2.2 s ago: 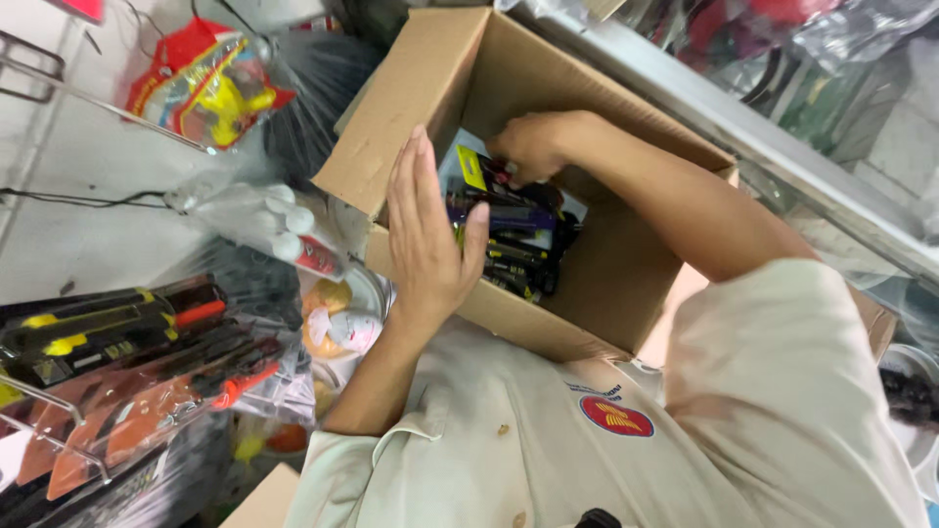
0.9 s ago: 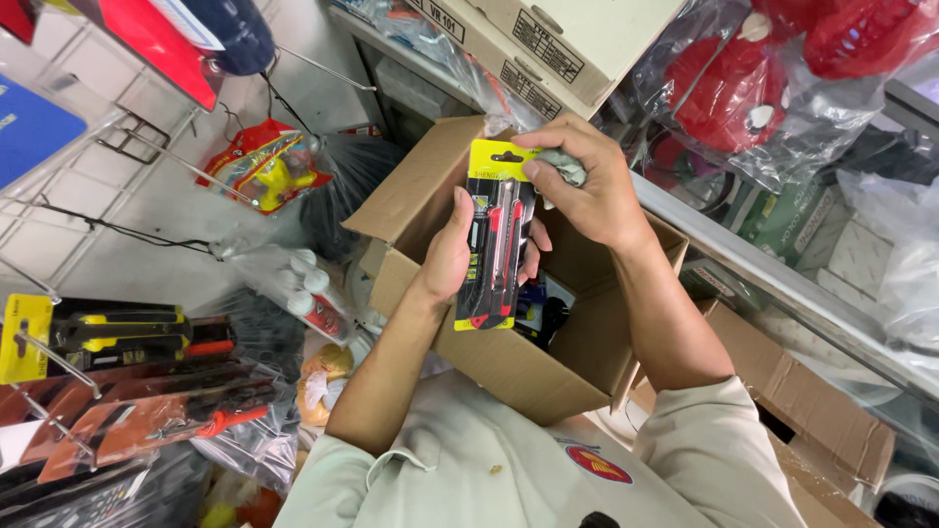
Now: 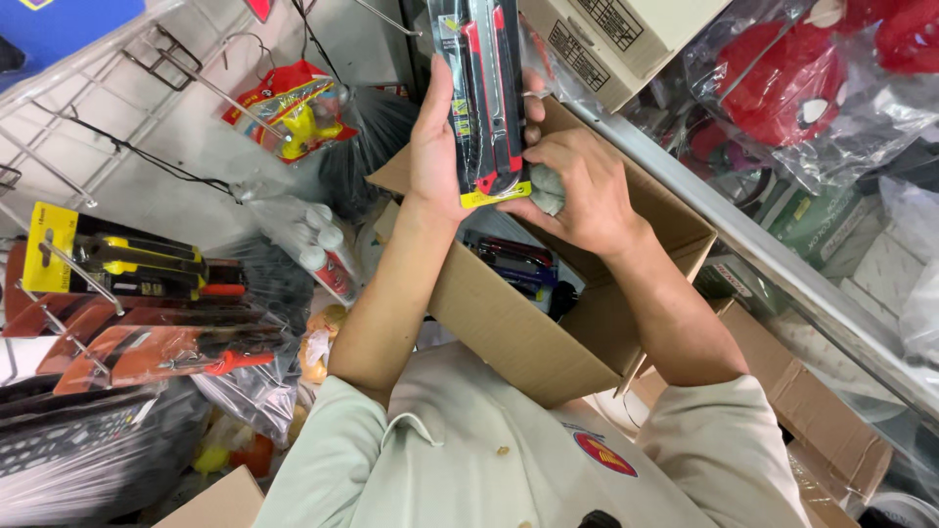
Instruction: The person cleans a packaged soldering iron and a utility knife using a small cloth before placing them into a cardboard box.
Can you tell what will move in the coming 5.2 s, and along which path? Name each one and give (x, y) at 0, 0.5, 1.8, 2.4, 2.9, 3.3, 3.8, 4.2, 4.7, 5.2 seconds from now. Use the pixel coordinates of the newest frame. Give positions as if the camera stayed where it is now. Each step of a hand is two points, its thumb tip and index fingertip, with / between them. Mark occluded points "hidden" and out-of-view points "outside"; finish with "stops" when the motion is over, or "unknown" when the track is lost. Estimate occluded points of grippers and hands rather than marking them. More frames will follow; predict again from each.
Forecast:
small pale green cloth: (546, 188) (627, 121) (586, 150) (566, 176) (525, 179) (530, 159) (549, 181) (525, 208) (554, 165) (513, 212)
red and black utility knife in yellow-topped pack: (481, 91) (561, 148) (541, 136) (515, 130) (472, 124) (501, 110) (412, 141) (415, 140) (435, 135) (462, 123)
left hand: (431, 61)/(515, 57) (534, 149)/(578, 155) (527, 161)/(548, 126) (495, 143)/(534, 133) (450, 142)/(485, 104) (477, 138)/(504, 101) (378, 141)/(424, 104) (370, 142)/(429, 108) (399, 134)/(458, 106) (420, 134)/(457, 87)
right hand: (500, 213)/(531, 151) (622, 120)/(641, 102) (580, 152)/(588, 120) (557, 184)/(558, 145) (521, 200)/(515, 146) (518, 190)/(530, 132) (549, 204)/(546, 164) (532, 224)/(519, 190) (549, 188)/(549, 135) (495, 224)/(497, 135)

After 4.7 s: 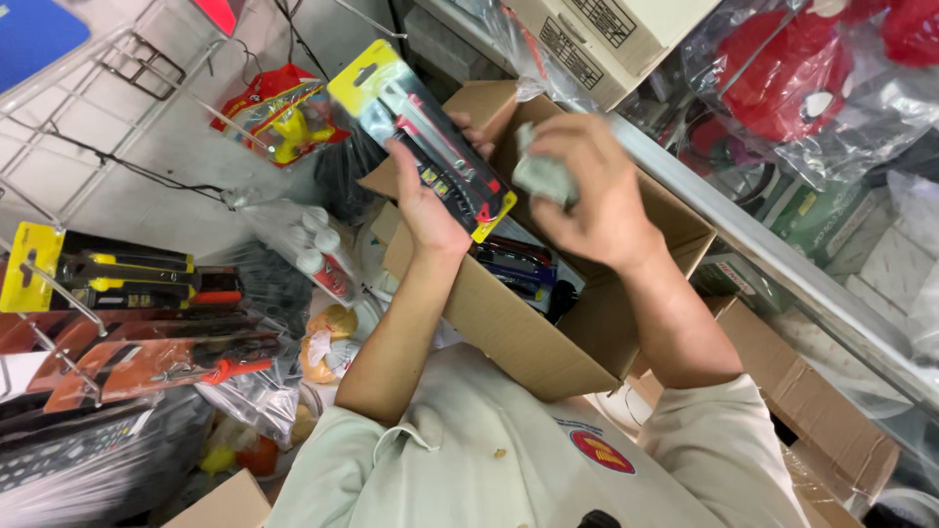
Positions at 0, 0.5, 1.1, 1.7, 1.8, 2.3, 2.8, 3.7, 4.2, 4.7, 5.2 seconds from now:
small pale green cloth: (541, 173) (502, 220) (593, 143) (512, 241) (546, 229) (551, 276) (377, 378) (241, 377) (176, 293) (268, 297) (535, 196)
red and black utility knife in yellow-topped pack: (423, 142) (451, 130) (474, 147) (462, 145) (456, 146) (489, 195) (332, 302) (213, 335) (155, 267) (140, 269) (140, 269)
left hand: (386, 143)/(445, 113) (407, 143)/(444, 93) (466, 137)/(516, 136) (411, 133)/(492, 140) (403, 137)/(485, 138) (509, 249)/(427, 143) (343, 364)/(223, 342) (213, 370)/(99, 366) (202, 299)/(71, 300) (238, 362)/(286, 248) (469, 204)/(459, 162)
right hand: (538, 196)/(536, 144) (485, 233)/(484, 144) (590, 118)/(620, 82) (546, 246)/(525, 238) (561, 233)/(543, 220) (499, 278)/(505, 207) (352, 358)/(303, 259) (215, 368)/(108, 277) (191, 289)/(71, 235) (270, 348)/(238, 287) (505, 187)/(504, 178)

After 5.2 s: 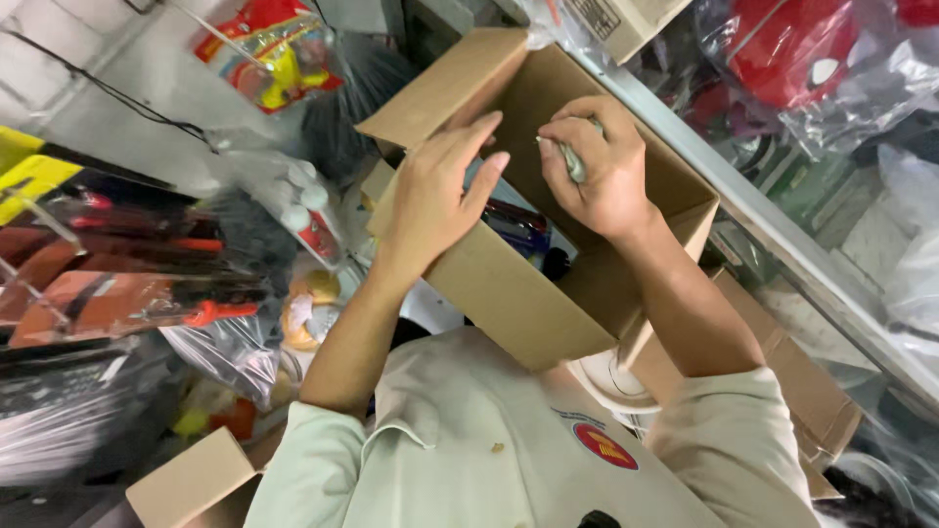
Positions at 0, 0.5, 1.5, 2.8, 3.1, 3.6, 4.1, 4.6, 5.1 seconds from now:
small pale green cloth: (577, 153) (583, 168) hidden (693, 58) (603, 46) (605, 77) (560, 74) (609, 95) (560, 144)
utility knife in blue KOSS pack: (516, 227) (516, 227) (523, 250) (528, 139) (510, 139) (523, 134) (490, 115) (491, 119) (485, 111)
left hand: (503, 159)/(494, 111) (515, 158)/(515, 105) (509, 153)/(503, 105) (539, 94)/(580, 85) (545, 115)/(573, 98) (546, 116)/(558, 68) (470, 97)/(526, 67) (466, 112)/(511, 59) (470, 116)/(512, 47)
right hand: (543, 142)/(545, 131) (557, 170)/(570, 153) (516, 205)/(514, 197) (652, 49)/outside (582, 96)/(609, 46) (588, 76)/(606, 41) (548, 125)/(539, 87) (587, 111)/(601, 73) (559, 139)/(563, 102)

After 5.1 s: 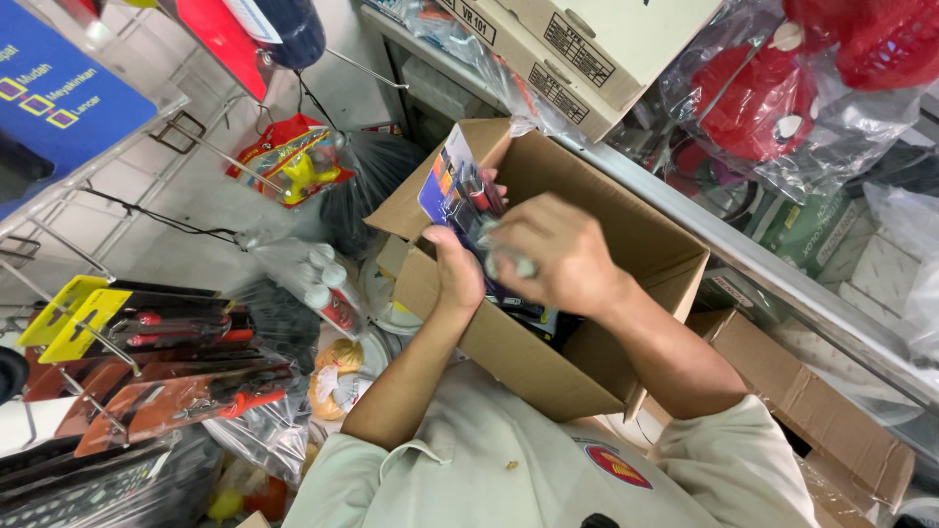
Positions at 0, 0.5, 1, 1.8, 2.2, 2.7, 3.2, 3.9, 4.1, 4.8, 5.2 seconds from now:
small pale green cloth: (508, 252) (549, 209) (539, 212) (520, 217) (522, 225) (544, 213) (550, 227) (493, 277) (514, 237) (530, 228) (554, 254)
utility knife in blue KOSS pack: (467, 205) (509, 215) (492, 219) (489, 210) (485, 204) (476, 232) (471, 206) (427, 153) (435, 153) (452, 154) (454, 162)
left hand: (431, 235)/(470, 168) (504, 249)/(520, 181) (453, 227)/(487, 188) (472, 229)/(493, 185) (475, 236)/(480, 176) (421, 237)/(473, 196) (407, 200)/(488, 164) (348, 162)/(413, 101) (362, 159)/(429, 104) (396, 149)/(421, 103) (429, 167)/(496, 127)
right hand: (509, 246)/(503, 221) (538, 194)/(543, 179) (533, 204)/(525, 186) (516, 226)/(514, 197) (518, 243)/(500, 208) (534, 211)/(529, 186) (538, 217)/(535, 209) (499, 273)/(493, 261) (507, 244)/(502, 229) (518, 227)/(512, 165) (525, 258)/(516, 222)

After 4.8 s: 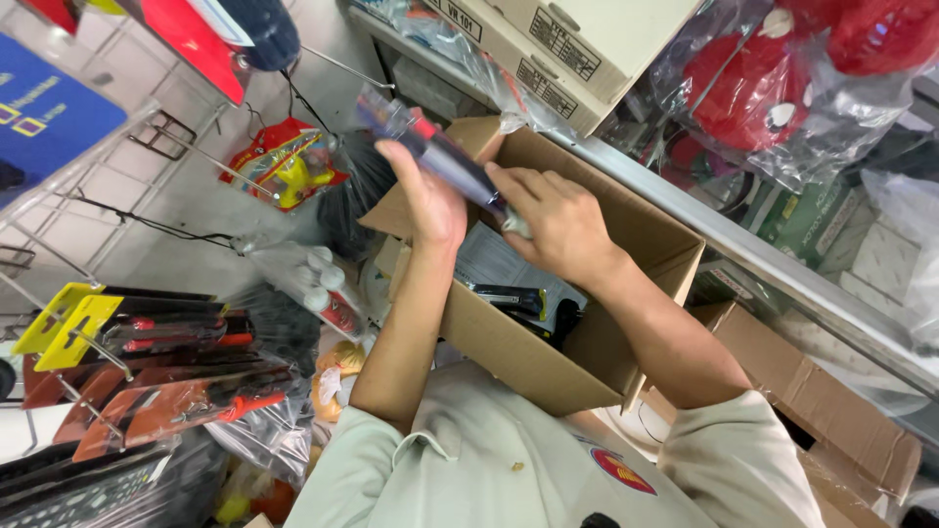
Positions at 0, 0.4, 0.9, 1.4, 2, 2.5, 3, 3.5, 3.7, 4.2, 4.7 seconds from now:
small pale green cloth: (515, 223) (539, 247) (510, 155) (534, 274) (561, 332) (404, 394) (292, 415) (254, 420) (256, 412) (263, 389) (270, 363)
utility knife in blue KOSS pack: (436, 154) (436, 160) (512, 247) (455, 208) (486, 249) (336, 354) (239, 391) (213, 392) (194, 373) (148, 346) (150, 339)
left hand: (379, 151)/(403, 105) (410, 166)/(476, 125) (469, 219)/(524, 192) (398, 214)/(464, 165) (457, 355)/(395, 246) (369, 422)/(272, 394) (267, 433)/(186, 430) (242, 431)/(162, 424) (255, 415)/(155, 415) (199, 380)/(129, 384) (294, 379)/(270, 312)
right hand: (503, 223)/(494, 161) (510, 252)/(500, 218) (492, 221)/(500, 169) (502, 290)/(515, 266) (505, 361)/(486, 307) (392, 421)/(346, 298) (280, 437)/(215, 339) (244, 438)/(171, 349) (238, 404)/(153, 340) (202, 370)/(117, 313) (316, 442)/(268, 361)

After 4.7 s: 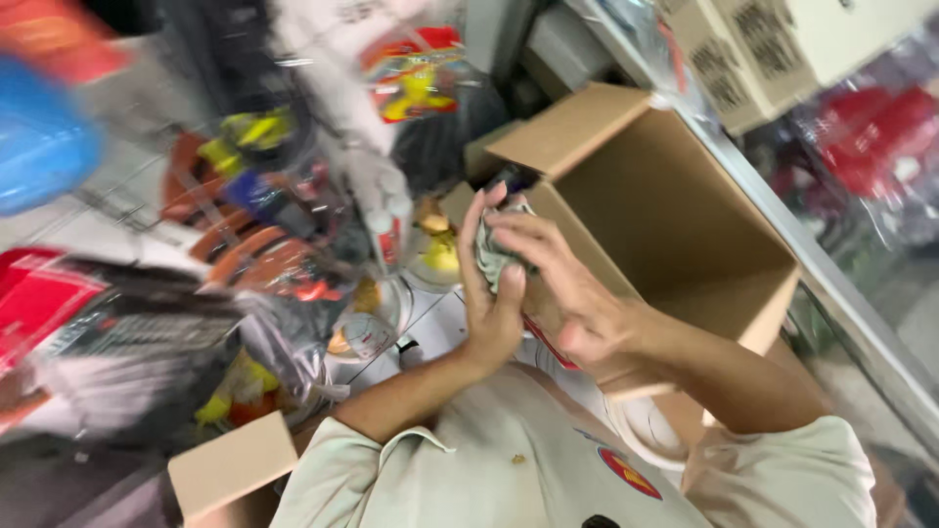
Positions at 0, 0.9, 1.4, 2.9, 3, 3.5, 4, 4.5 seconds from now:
small pale green cloth: (499, 245) (629, 210) (629, 187) (726, 170) (736, 147) (825, 161) (799, 132) (779, 193)
blue and black utility knife in yellow-topped pack: hidden (659, 223) hidden (681, 146) (698, 135) (672, 128) (759, 142) (782, 162)
left hand: (510, 268)/(477, 202) (632, 226)/(645, 182) (640, 196)/(641, 150) (705, 192)/(719, 167) (727, 182)/(748, 161) (715, 178)/(694, 106) (750, 176)/(745, 127) (775, 207)/(770, 139)
right hand: (572, 326)/(508, 240) (706, 241)/(705, 218) (589, 242)/(590, 229) (791, 151)/(760, 115) (742, 162)/(730, 120) (854, 155)/(908, 112) (769, 143)/(821, 107) (803, 138)/(799, 131)

